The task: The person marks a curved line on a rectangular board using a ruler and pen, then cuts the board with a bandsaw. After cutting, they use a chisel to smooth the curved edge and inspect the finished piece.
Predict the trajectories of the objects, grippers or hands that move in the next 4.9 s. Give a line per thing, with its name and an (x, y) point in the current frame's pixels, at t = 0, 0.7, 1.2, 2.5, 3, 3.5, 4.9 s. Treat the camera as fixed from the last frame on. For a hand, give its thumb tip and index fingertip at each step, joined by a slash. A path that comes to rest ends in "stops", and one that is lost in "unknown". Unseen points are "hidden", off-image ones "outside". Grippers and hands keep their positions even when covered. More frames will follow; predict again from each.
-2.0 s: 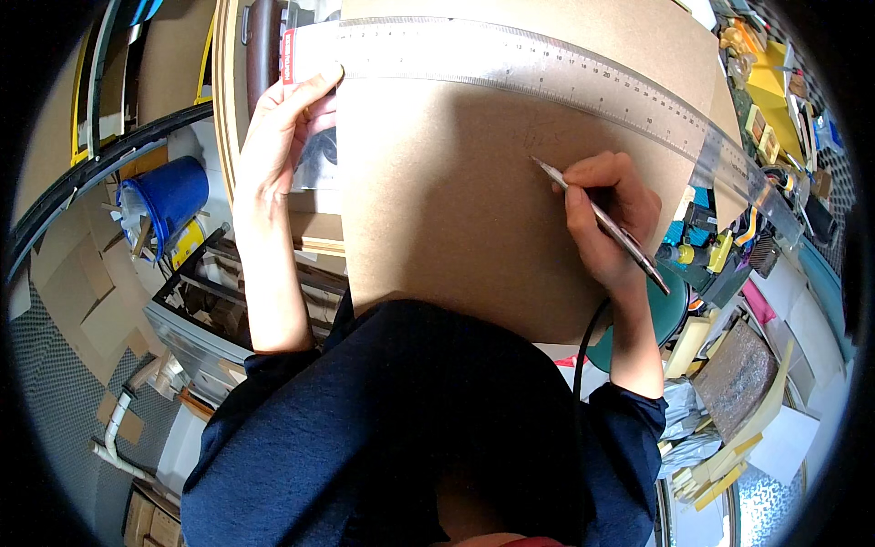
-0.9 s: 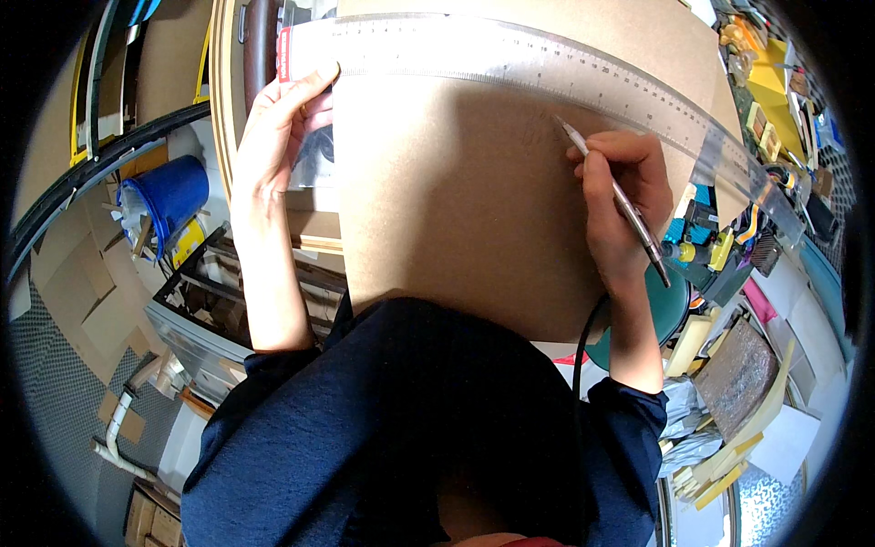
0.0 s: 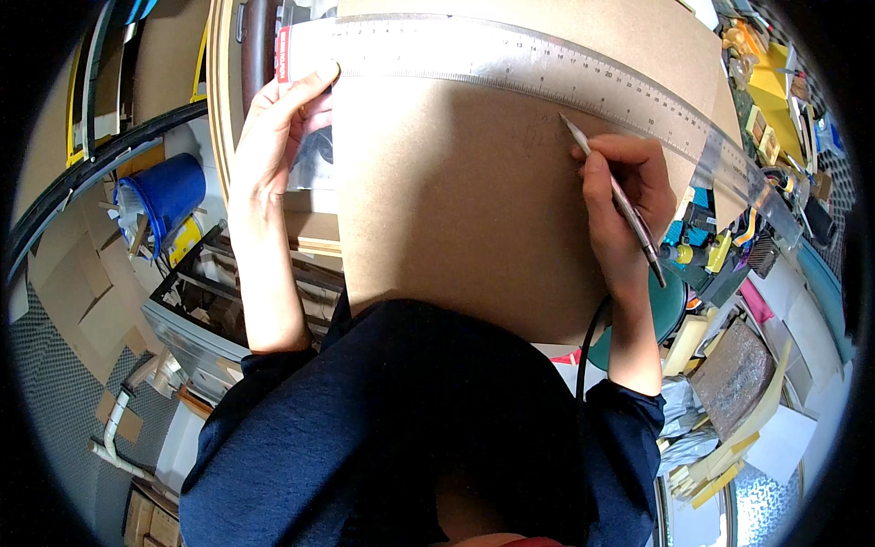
brown rectangular board: (503, 141) (503, 141) (503, 141) (515, 117) (514, 175) (511, 177) (532, 172)
clear plastic T-square ruler: (551, 64) (553, 65) (572, 75) (566, 50) (573, 117) (574, 116) (611, 118)
silver pen: (618, 194) (624, 202) (719, 216) hidden (703, 242) (685, 252) (703, 236)
left hand: (323, 74)/(331, 71) (322, 74)/(330, 71) (325, 76)/(336, 71) (317, 49)/(325, 50) (324, 99)/(330, 92) (335, 69)/(348, 63) (320, 48)/(315, 53)
right hand: (593, 158)/(599, 152) (601, 158)/(606, 154) (707, 161)/(734, 137) (695, 146)/(682, 140) (681, 191)/(669, 195) (685, 201)/(671, 185) (682, 187)/(665, 182)

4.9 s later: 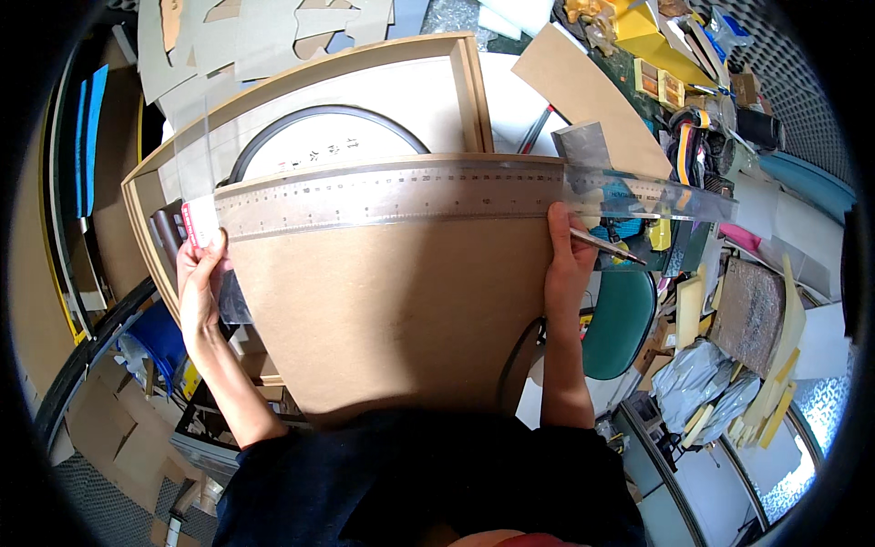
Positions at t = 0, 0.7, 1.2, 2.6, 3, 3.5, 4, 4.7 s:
brown rectangular board: (407, 269) (388, 275) (388, 281) (400, 279) (383, 279) stops
clear plastic T-square ruler: (451, 190) (401, 194) (382, 193) (445, 190) (409, 191) (408, 178) stops
silver pen: (602, 245) (609, 250) (614, 245) (596, 248) (623, 262) (627, 220) (612, 203) (605, 241)
left hand: (217, 233)/(217, 235) (227, 236)/(225, 236) (237, 234)/(239, 227) (214, 235)/(212, 231) (221, 228)/(225, 223) stops
right hand: (557, 211)/(542, 212) (571, 212)/(557, 212) (580, 210)/(560, 208) (551, 211)/(536, 215) (634, 237)/(584, 228) (710, 207)/(656, 232) (694, 185)/(633, 229) (703, 282)/(593, 256)

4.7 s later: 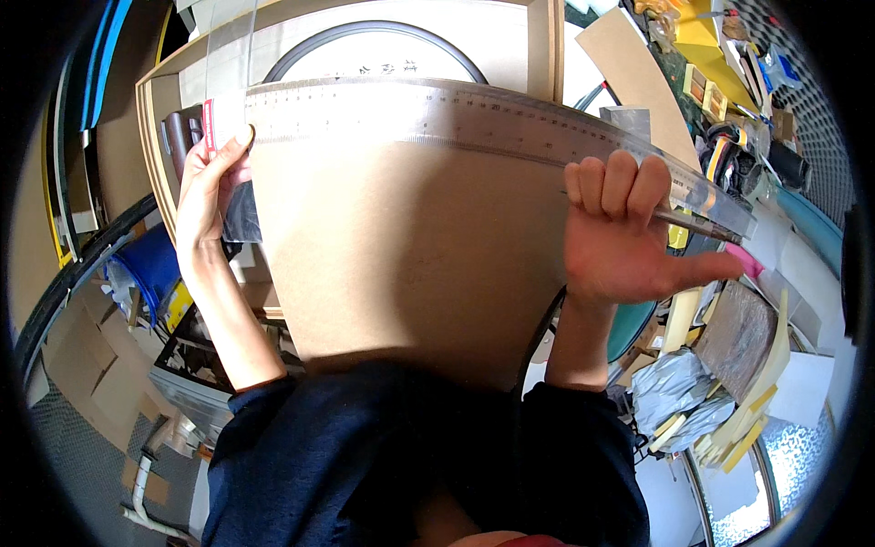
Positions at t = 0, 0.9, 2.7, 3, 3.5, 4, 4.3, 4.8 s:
clear plastic T-square ruler: (458, 115) (446, 107) (419, 146) stops
silver pen: (662, 215) (654, 225) (572, 102) (567, 103) stops
left hand: (243, 134)/(248, 131) (240, 129)/(244, 133) (236, 156)/(235, 148) (233, 161)/(232, 152) stops
right hand: (741, 276)/(649, 226) (725, 277)/(646, 231) (508, 89)/(513, 79) (505, 92)/(510, 84) stops

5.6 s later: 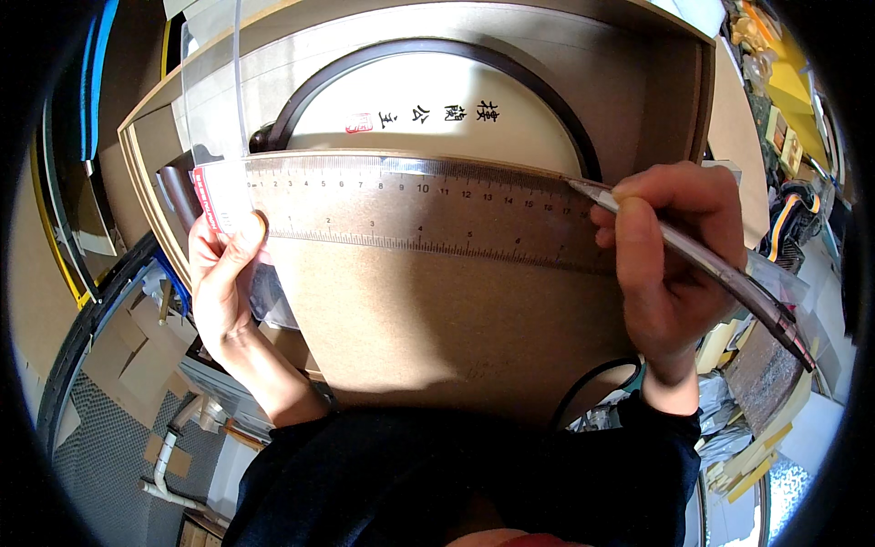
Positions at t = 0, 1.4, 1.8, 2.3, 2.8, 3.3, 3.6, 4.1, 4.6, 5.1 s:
silver pen: (706, 258) (656, 273) (656, 266) (693, 286) (742, 237) (736, 237) (737, 242) (732, 239) (720, 239) (714, 232)
right hand: (632, 207)/(637, 187) (578, 276)/(617, 242) (577, 275)/(615, 232) (664, 273)/(673, 200) (759, 225)/(672, 117) (746, 213)/(654, 121) (748, 220)/(656, 119) (739, 211)/(650, 117) (698, 198)/(627, 137) (625, 195)/(627, 169)

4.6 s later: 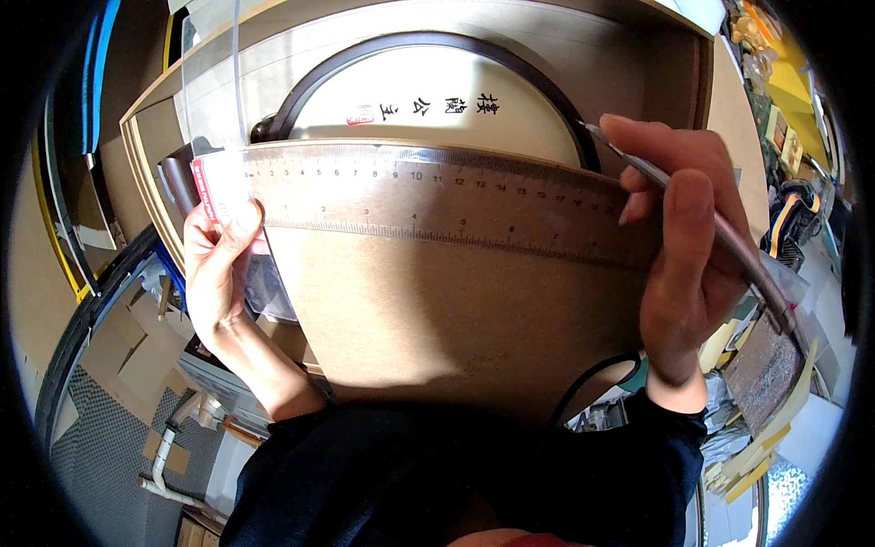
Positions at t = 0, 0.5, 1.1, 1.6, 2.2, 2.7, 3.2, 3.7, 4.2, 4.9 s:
right hand: (698, 184)/(627, 127) (625, 184)/(627, 158) (611, 186)/(612, 161) (610, 185)/(613, 162) (636, 187)/(633, 165) stops

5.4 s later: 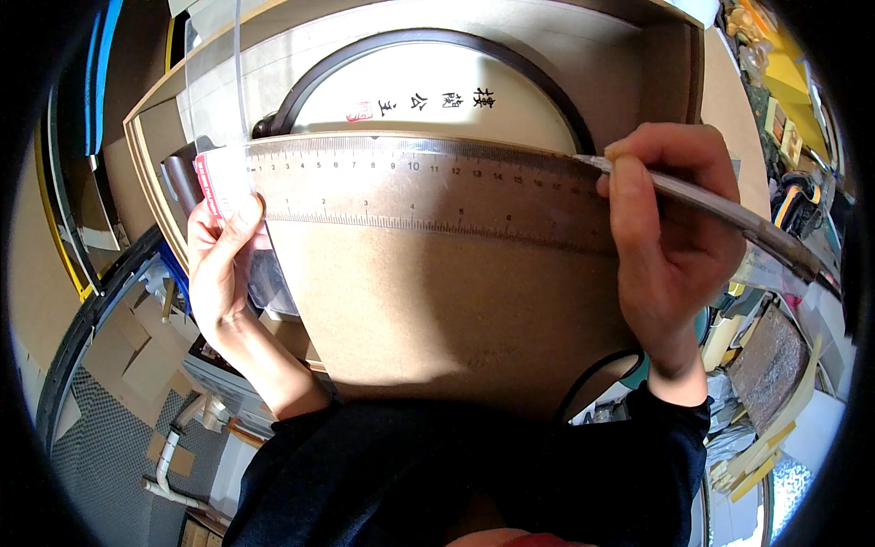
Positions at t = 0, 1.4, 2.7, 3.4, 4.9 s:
brown rectangular board: (448, 258) (448, 258) (568, 460) (536, 535) (343, 496)
clear plastic T-square ruler: (483, 187) (607, 25) hidden hidden hidden
silver pen: (719, 208) (717, 237) hidden hidden hidden
left hand: (249, 207)/(253, 196) (244, 218)/(224, 198) outside/(535, 533) outside/(595, 537) (436, 509)/(435, 507)
right hand: (633, 170)/(625, 152) (719, 244)/(723, 244) (558, 505)/(561, 487) (487, 545)/(497, 537) (352, 522)/(344, 508)

